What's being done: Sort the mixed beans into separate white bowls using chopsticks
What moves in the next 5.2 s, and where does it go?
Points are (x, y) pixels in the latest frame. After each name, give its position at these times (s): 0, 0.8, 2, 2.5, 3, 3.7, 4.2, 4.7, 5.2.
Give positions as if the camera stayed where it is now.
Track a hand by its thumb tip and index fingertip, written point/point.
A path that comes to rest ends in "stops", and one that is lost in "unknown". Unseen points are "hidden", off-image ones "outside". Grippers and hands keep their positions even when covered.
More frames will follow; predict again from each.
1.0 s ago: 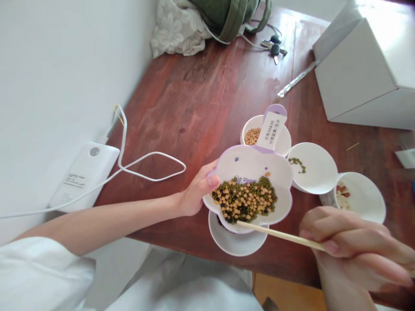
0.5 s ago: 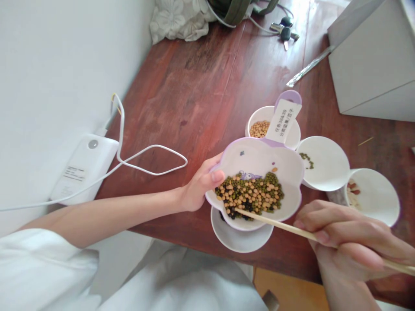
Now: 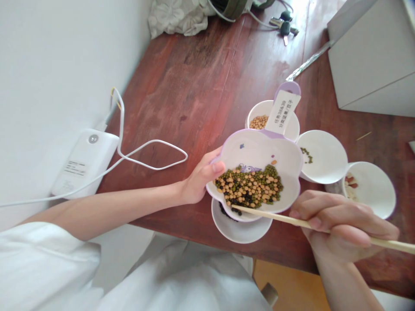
pair of wooden chopsticks: (326, 228) (328, 227) (323, 229) (328, 229) (338, 231) (324, 205) (325, 205) (325, 207) (326, 210)
right hand: (346, 240)/(310, 228) (382, 254)/(323, 230) (340, 245)/(307, 227) (396, 255)/(329, 237) (332, 231)/(326, 236) (299, 197)/(304, 213) (306, 200)/(307, 210) unknown

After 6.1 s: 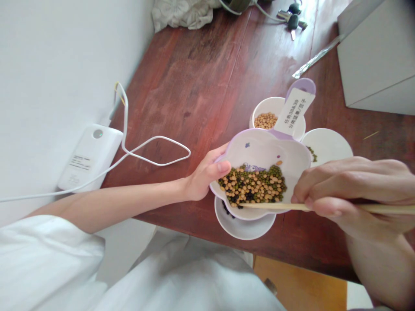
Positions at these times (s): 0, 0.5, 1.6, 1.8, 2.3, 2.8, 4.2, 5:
pair of wooden chopsticks: (332, 207) (331, 208) (333, 207) (337, 210) (334, 213) (332, 215) (340, 202) (337, 209)
right hand: (303, 195)/(308, 208) (311, 206)/(314, 211) (309, 199)/(321, 213) (342, 200)/(333, 216) unknown

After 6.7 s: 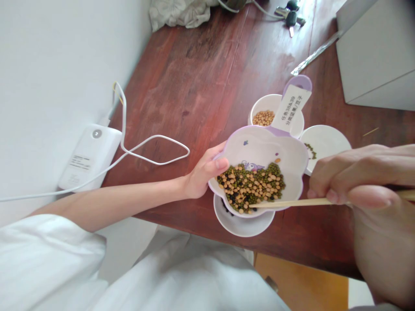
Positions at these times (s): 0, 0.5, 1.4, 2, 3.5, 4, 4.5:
pair of wooden chopsticks: (338, 200) (339, 194) (338, 192) (334, 193) (334, 198) (335, 205) (328, 200)
right hand: (335, 183)/(331, 202) (343, 194)/(332, 196) (346, 190)/(333, 192) (333, 187)/(318, 189) (339, 195)/(330, 203) (363, 188)/(342, 202) (306, 181)/(308, 198)

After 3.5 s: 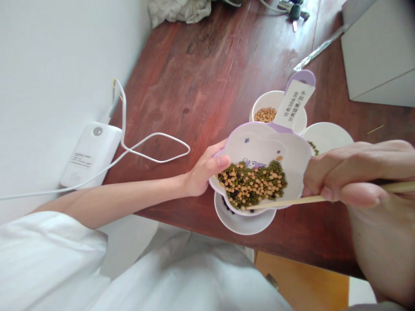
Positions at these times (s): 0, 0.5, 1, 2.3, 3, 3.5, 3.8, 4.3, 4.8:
pair of wooden chopsticks: (337, 196) (338, 203) (331, 198) hidden (337, 208) (321, 216) (320, 218) (319, 221) (326, 225)
left hand: (232, 154)/(257, 149) (230, 153)/(257, 150) (231, 153)/(257, 148) (232, 155)/(256, 147) (232, 153)/(256, 153) (231, 155)/(252, 145) stops
right hand: (342, 194)/(333, 201) (369, 186)/(346, 201) (309, 179)/(310, 197) unknown

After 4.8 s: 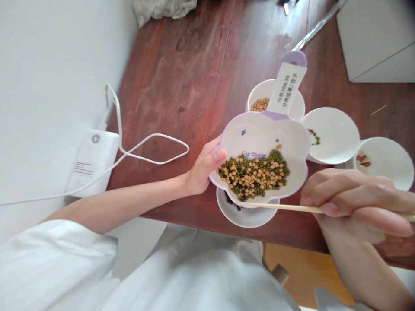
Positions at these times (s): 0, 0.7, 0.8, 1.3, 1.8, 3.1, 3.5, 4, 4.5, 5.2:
pair of wooden chopsticks: (329, 211) (332, 205) (332, 205) (333, 215) (333, 207) (358, 203) (342, 198) (347, 201) (347, 199) (376, 198)
left hand: (226, 148)/(249, 137) (226, 149)/(250, 138) (227, 148)/(250, 137) (229, 147)/(250, 137) (229, 150)/(245, 141) (225, 148)/(251, 137) (224, 148)/(245, 149) (225, 146)/(240, 152) (226, 144)/(247, 141) (224, 144)/(248, 139)
right hand: (404, 236)/(326, 215) (380, 216)/(328, 209) (382, 217)/(331, 209) (398, 243)/(325, 220) (391, 221)/(331, 211) (355, 201)/(313, 205) (360, 193)/(316, 198) (356, 189)/(314, 196) (354, 190)/(311, 198) (386, 178)/(335, 195)

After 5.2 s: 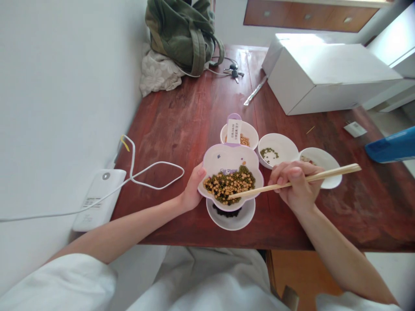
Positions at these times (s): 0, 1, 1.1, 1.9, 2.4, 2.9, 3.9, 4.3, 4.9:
pair of wooden chopsticks: (293, 182) (285, 185) (287, 186) (291, 186) (288, 186) (288, 191) (297, 188) (300, 183) (288, 197)
left hand: (205, 164)/(223, 160) (204, 166)/(225, 162) (204, 166)/(224, 163) (205, 165)/(221, 167) stops
right hand: (290, 169)/(279, 187) (278, 175)/(271, 191) (278, 175)/(271, 191) (278, 178)/(273, 193) (285, 173)/(275, 191) (281, 193)/(268, 198) (283, 190)/(272, 196) (302, 180)/(283, 190) (270, 206)/(265, 201)

